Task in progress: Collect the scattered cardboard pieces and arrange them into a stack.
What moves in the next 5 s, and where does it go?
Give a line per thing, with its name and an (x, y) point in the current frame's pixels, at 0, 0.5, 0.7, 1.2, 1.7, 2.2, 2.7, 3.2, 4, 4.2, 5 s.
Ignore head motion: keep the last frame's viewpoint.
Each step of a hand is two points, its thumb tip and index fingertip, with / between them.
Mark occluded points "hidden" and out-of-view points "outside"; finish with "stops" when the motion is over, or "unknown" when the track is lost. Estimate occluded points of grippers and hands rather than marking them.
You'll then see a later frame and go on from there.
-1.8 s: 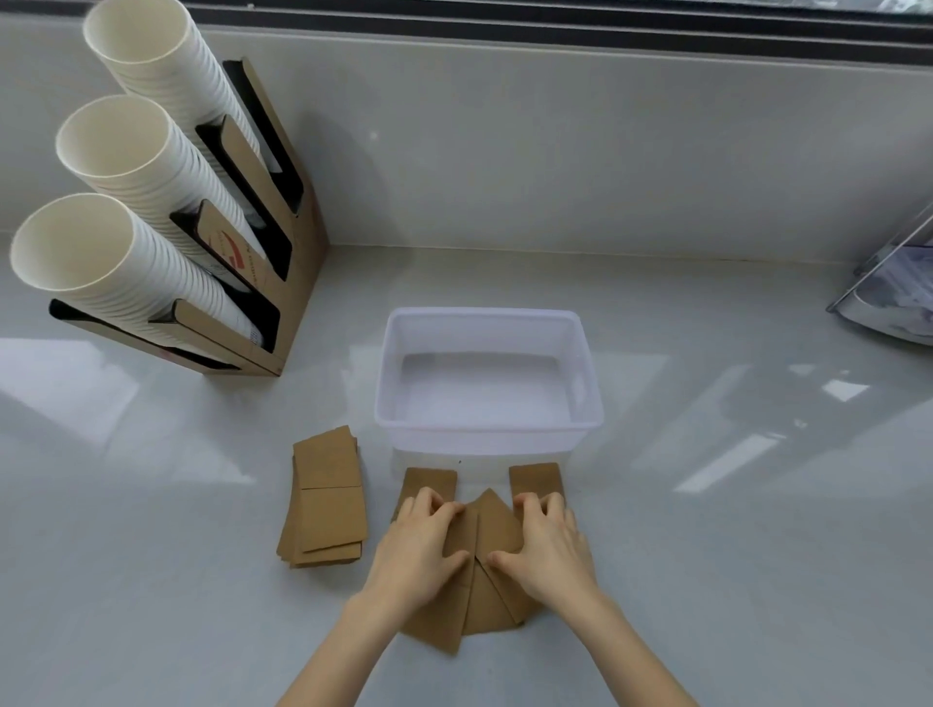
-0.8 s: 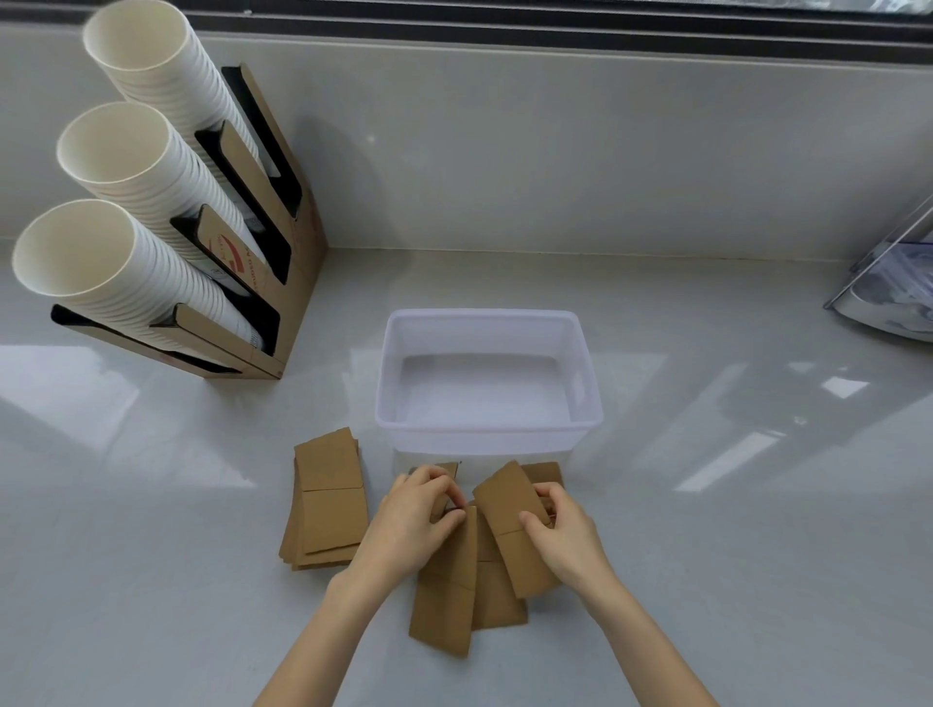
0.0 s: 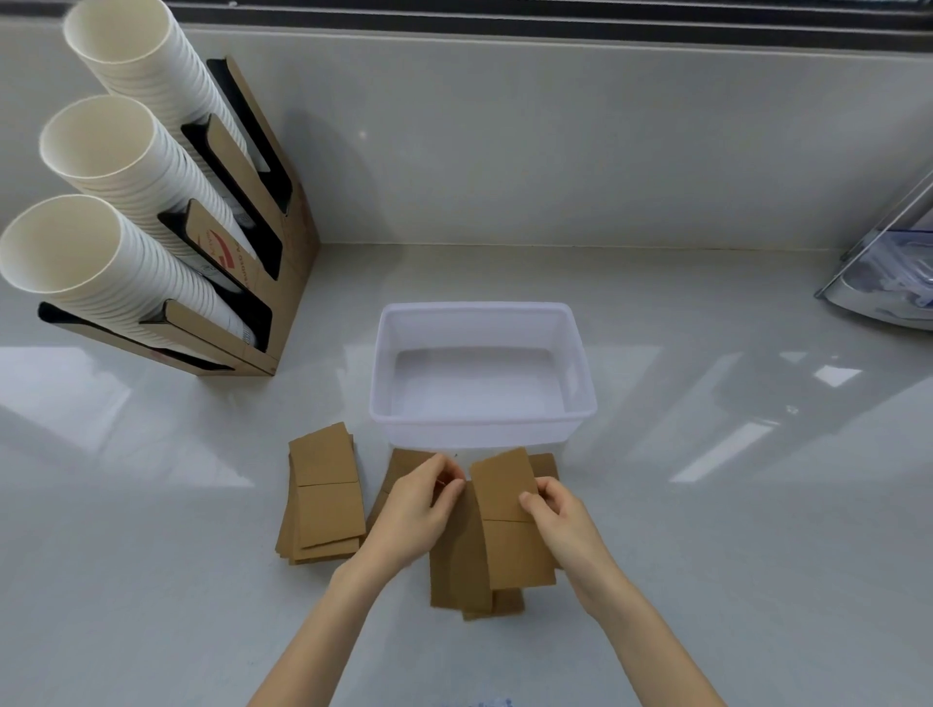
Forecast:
brown cardboard sleeve: (459, 551) (450, 515) (451, 520) hidden hidden hidden hidden hidden hidden hidden hidden
brown cardboard sleeve: (512, 519) (483, 525) (486, 521) (465, 530) (432, 526) (434, 527) (439, 532) hidden hidden hidden hidden
brown cardboard sleeve: (501, 601) (501, 601) (501, 601) (501, 601) (501, 601) (478, 544) (479, 502) (446, 536) (439, 535) (435, 535) hidden
brown cardboard sleeve: (545, 468) (545, 468) (545, 468) (545, 468) (545, 468) (545, 468) (545, 468) (545, 468) (515, 515) (512, 504) (447, 515)
left hand: (462, 475)/(467, 482) (458, 457)/(470, 460) (466, 468)/(461, 455) (470, 500)/(469, 476) (432, 493)/(435, 481) (436, 491)/(437, 479) (437, 496)/(443, 486) (456, 505)/(451, 490) (447, 503)/(441, 487) (443, 502)/(439, 487) (450, 488)/(446, 472)
right hand: (518, 484)/(507, 488) (488, 502)/(489, 487) (490, 497)/(496, 477) (483, 496)/(480, 486) (469, 540)/(501, 491) (488, 525)/(506, 508) (508, 482)/(506, 473) (469, 508)/(478, 503) (517, 518)/(550, 496) (531, 493)/(538, 474) (468, 504)/(484, 501)

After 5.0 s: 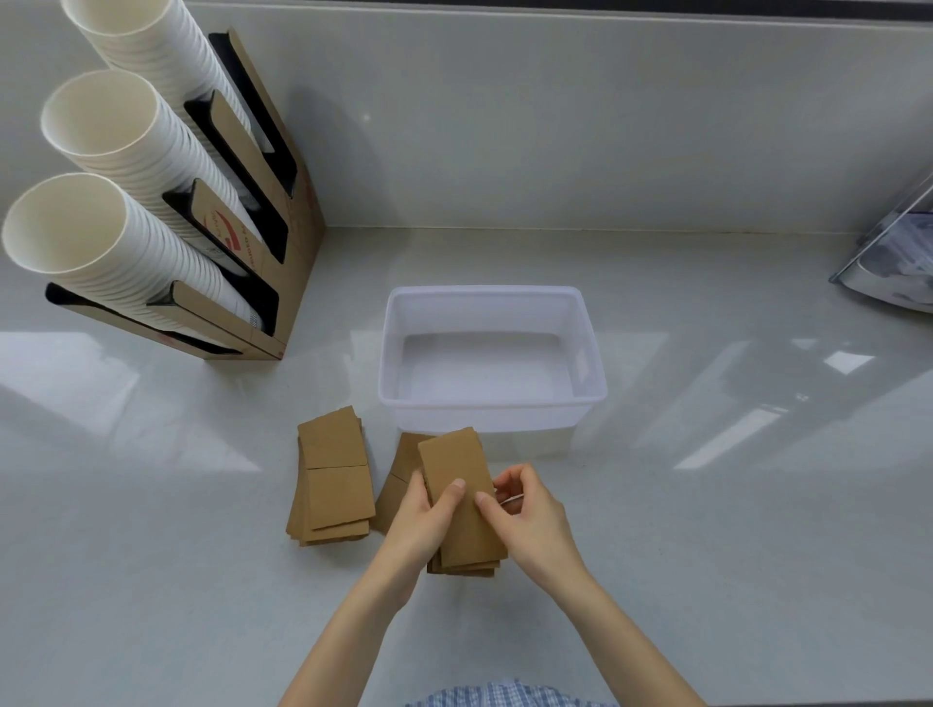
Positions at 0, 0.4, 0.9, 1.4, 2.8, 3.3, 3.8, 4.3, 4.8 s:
stack of brown cardboard sleeves: (332, 477) (332, 477) (332, 477) (332, 477) (332, 477) (332, 477) (332, 477) (332, 477) (314, 479)
brown cardboard sleeve: (462, 496) (427, 484) (383, 475) (412, 484) (420, 489) hidden hidden hidden hidden
brown cardboard sleeve: (399, 475) (399, 475) (399, 475) (460, 481) (477, 469) (410, 492) (338, 481) (269, 463) hidden
left hand: (459, 471)/(455, 456) (427, 457)/(420, 441) (384, 448)/(373, 429) (413, 456)/(402, 440) (422, 462)/(414, 444) (445, 464)/(429, 448) (372, 446)/(374, 436) (306, 444)/(304, 436) (309, 451)/(284, 445)
right hand: (477, 488)/(493, 485) (476, 466)/(466, 472) (435, 486)/(423, 465) (452, 504)/(487, 468) (512, 463)/(516, 437) (452, 478)/(464, 462) (413, 458)/(413, 440) (347, 451)/(359, 435) (341, 459)/(373, 441)

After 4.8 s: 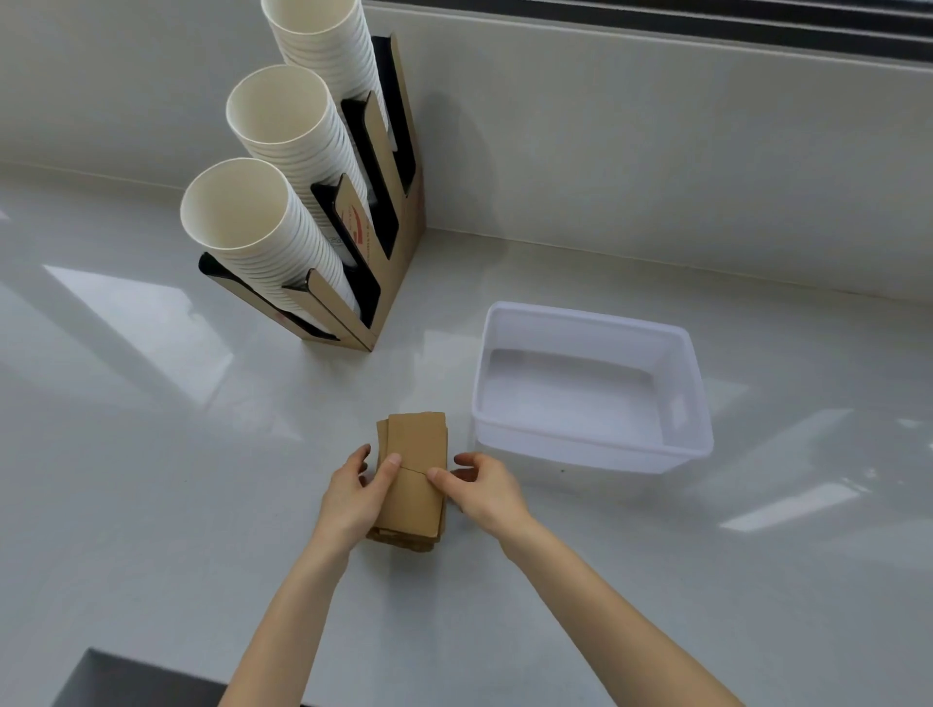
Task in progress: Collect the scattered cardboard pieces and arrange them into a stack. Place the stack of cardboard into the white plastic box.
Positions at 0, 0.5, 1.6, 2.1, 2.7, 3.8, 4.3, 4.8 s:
stack of brown cardboard sleeves: (408, 484) (420, 490) (478, 525) (533, 518) (573, 550) (562, 541) (569, 536) (575, 531)
left hand: (396, 451)/(369, 438) (402, 461)/(401, 462) (475, 508)/(448, 476) (519, 543)/(494, 447) (539, 573)/(552, 480) (540, 587)/(487, 454) (545, 568)/(523, 491) (544, 555)/(541, 472)
right hand: (426, 465)/(453, 451) (433, 471)/(451, 467) (473, 500)/(472, 486) (520, 522)/(549, 442) (532, 573)/(562, 471) (534, 568)/(554, 482) (535, 566)/(586, 475) (551, 522)/(591, 470)

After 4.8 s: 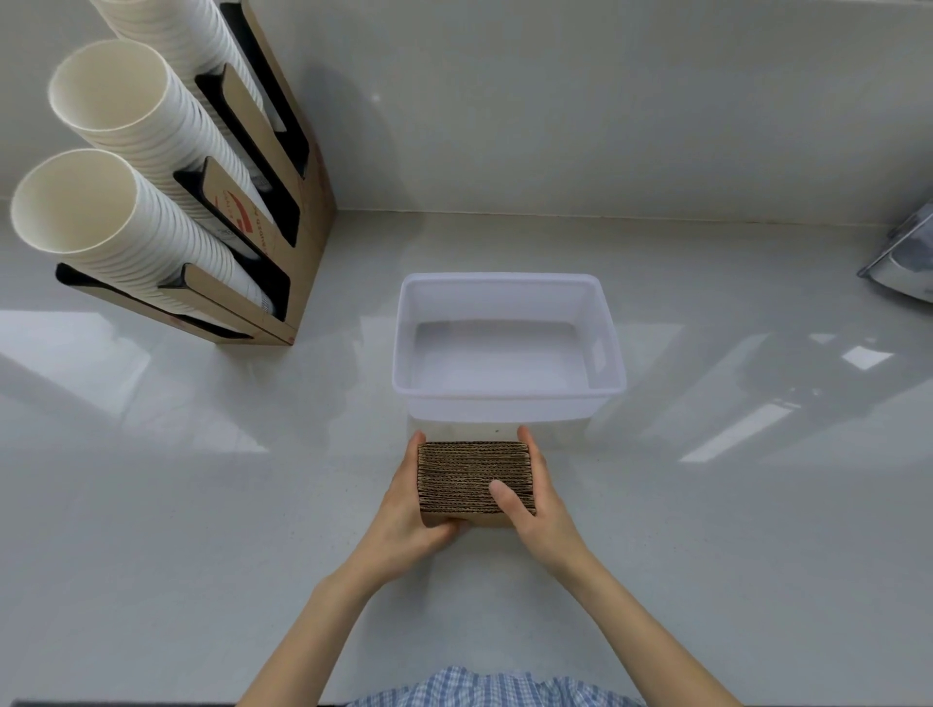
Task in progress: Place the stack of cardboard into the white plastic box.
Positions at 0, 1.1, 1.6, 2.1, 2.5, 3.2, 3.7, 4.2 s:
stack of brown cardboard sleeves: (474, 481) (487, 441) (491, 393) (508, 333) (502, 306) (445, 348) (430, 347) (426, 353)
left hand: (477, 512)/(459, 433) (476, 475)/(445, 419) (495, 417)/(458, 390) (445, 346)/(434, 340) (391, 321)/(383, 308) (396, 331)/(396, 317) stops
right hand: (480, 480)/(519, 425) (506, 463)/(528, 372) (481, 411)/(483, 384) (494, 331)/(506, 308) (492, 302)/(509, 292) (436, 342)/(450, 346) (407, 327)/(434, 351) (417, 338)/(429, 348)

